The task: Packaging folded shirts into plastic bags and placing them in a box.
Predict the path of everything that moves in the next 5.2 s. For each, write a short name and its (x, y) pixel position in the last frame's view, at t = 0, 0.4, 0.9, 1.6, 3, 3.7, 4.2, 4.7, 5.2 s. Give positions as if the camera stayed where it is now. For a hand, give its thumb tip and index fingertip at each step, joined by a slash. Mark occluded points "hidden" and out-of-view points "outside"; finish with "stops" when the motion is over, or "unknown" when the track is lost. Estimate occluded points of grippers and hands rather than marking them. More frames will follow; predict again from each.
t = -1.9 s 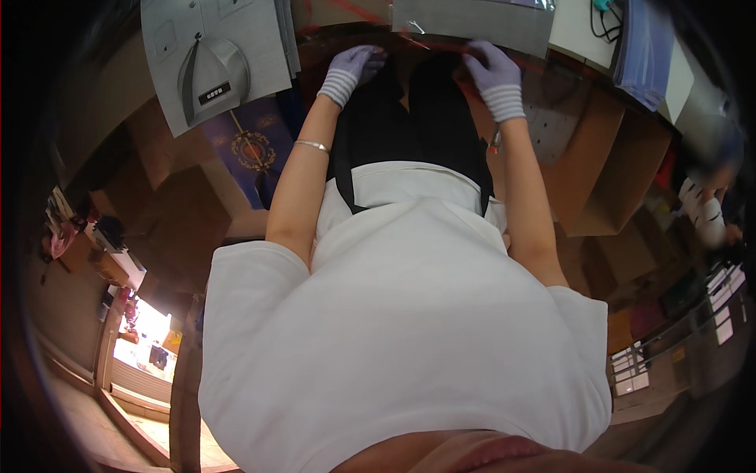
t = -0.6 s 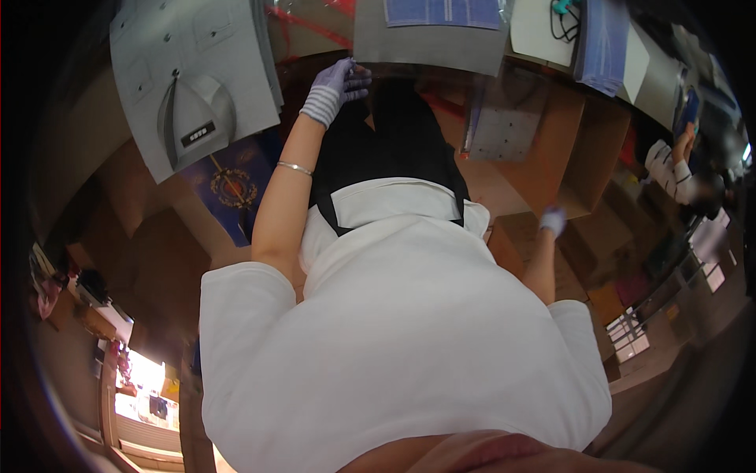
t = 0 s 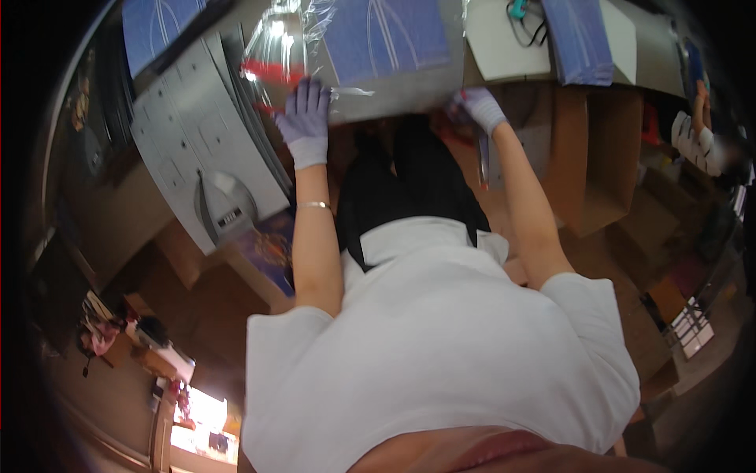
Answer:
bagged grey shirt and blue trousers set: (396, 53) (387, 28) (567, 159) (514, 141) hidden hidden (556, 214) stops
folded grey shirt: (201, 142) (201, 142) (201, 142) (194, 138) (549, 142) (563, 142) (417, 145) (433, 132) (452, 91)
clear plastic bag with red strip: (278, 41) (278, 41) (278, 41) (278, 41) (353, 22) (386, 15) (373, 14) (363, 12) (334, 3)
left hand: (273, 105)/(304, 79) (265, 104)/(284, 79) (268, 94)/(293, 72) (236, 106)/(219, 103) (375, 39)/(378, 36) outside (356, 47)/(335, 16) (335, 46)/(308, 36) (296, 32)/(292, 29)
right hand: (454, 103)/(450, 109) (442, 1)/outside (606, 204)/(605, 189) (466, 127)/(461, 125) (559, 231)/(570, 218) (577, 228)/(579, 214) (488, 184)/(487, 166) (495, 186)/(499, 167) (493, 173)/(504, 155)

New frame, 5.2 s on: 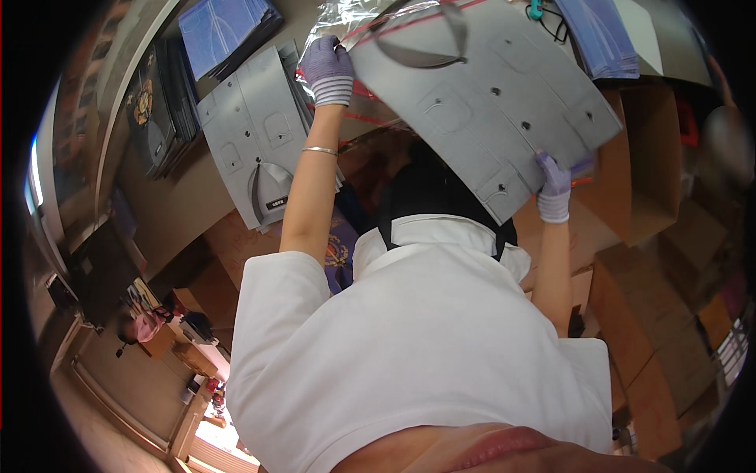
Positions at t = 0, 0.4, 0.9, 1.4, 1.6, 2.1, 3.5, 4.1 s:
folded grey shirt: (484, 89) (510, 94) (483, 118) (452, 131) (446, 154) (452, 159) (505, 91) (462, 93)
clear plastic bag with red strip: (372, 18) (368, 27) (386, 12) (399, 17) (401, 22) (401, 24) (377, 23) (426, 22)
left hand: (342, 43)/(339, 41) (362, 55)/(358, 53) (347, 53)/(343, 49) (337, 50)/(334, 47) (337, 54)/(335, 50) (333, 60)/(333, 54) (362, 51)/(362, 48) (376, 56)/(379, 55)
right hand: (531, 167)/(541, 150) (546, 159)/(546, 149) (559, 178)/(562, 168) (538, 173)/(534, 162) (535, 189)/(531, 185) (542, 185)/(537, 180) (548, 160)/(546, 148) (532, 99)/(532, 100)

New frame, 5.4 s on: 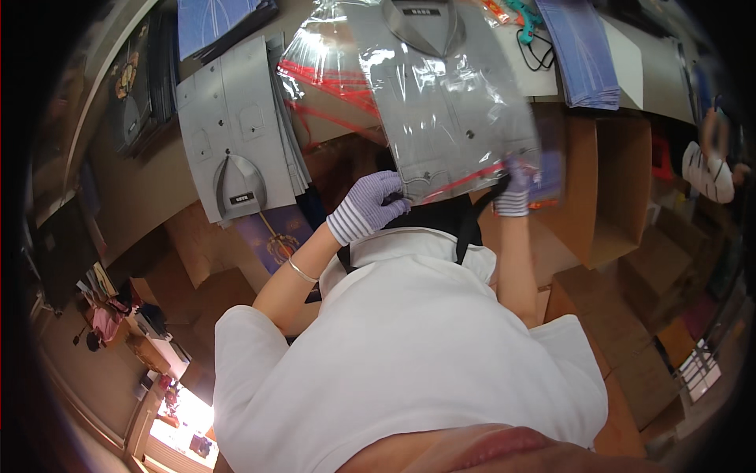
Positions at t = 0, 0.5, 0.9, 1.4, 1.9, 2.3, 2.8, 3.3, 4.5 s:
folded grey shirt: (446, 101) (466, 45) (467, 24) (456, 38) (450, 63) (397, 54) (423, 63) (396, 87) (355, 99)
clear plastic bag with red strip: (443, 95) (464, 40) (468, 22) (456, 38) (450, 63) (402, 54) (433, 62) (394, 84) (354, 97)
folded blue trousers: (584, 51) (584, 51) (577, 67) (592, 124) (466, 160) (455, 157) (432, 94) (381, 70) (359, 77)
left hand: (407, 204)/(407, 193) (431, 151)/(433, 146) (420, 110)/(420, 99) (446, 88)/(444, 83) (447, 94)/(446, 90) (410, 92)/(410, 86) (438, 92)/(439, 87) (356, 137)/(364, 136) (316, 138)/(346, 118)
right hand: (513, 154)/(509, 158) (461, 117)/(448, 106) (612, 80)/(623, 83) (637, 189)/(640, 182) (515, 204)/(509, 200) (529, 161)/(522, 153) (491, 117)/(480, 104) (450, 128)/(445, 122) (424, 143)/(413, 136)

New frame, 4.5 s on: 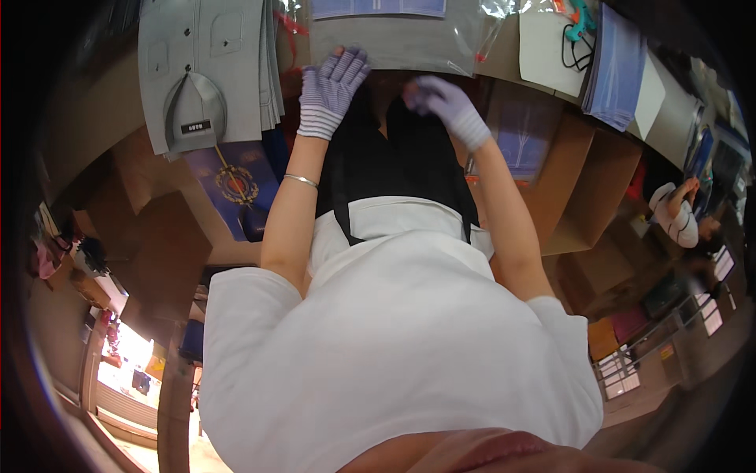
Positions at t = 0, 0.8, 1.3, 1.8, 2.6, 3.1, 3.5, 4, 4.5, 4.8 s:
folded grey shirt: (396, 35) (587, 162) (526, 141) (566, 163) stops
clear plastic bag with red strip: (396, 32) (579, 156) (523, 141) (566, 163) stops
folded blue trousers: (380, 7) (586, 127) hidden hidden hidden hidden hidden hidden hidden hidden
folded grey shirt: (198, 59) (198, 59) (208, 39) (231, 15) (667, 142) (494, 103) (541, 162) (467, 122) (515, 114) (515, 101)
left hand: (301, 64)/(343, 48) (267, 47)/(298, 30) (287, 30)/(259, 14) (274, 72)/(268, 63) (389, 3)/outside outside outside outside (359, 9)/(354, 7) outside
right hand: (427, 100)/(415, 87) (603, 225)/(609, 212) (505, 149)/(511, 140) (449, 69)/(421, 74) (618, 196)/(628, 188) (484, 195)/(493, 181) (539, 260)/(540, 246) (485, 202)/(487, 186) (503, 194)/(501, 180) (507, 182)/(507, 169)

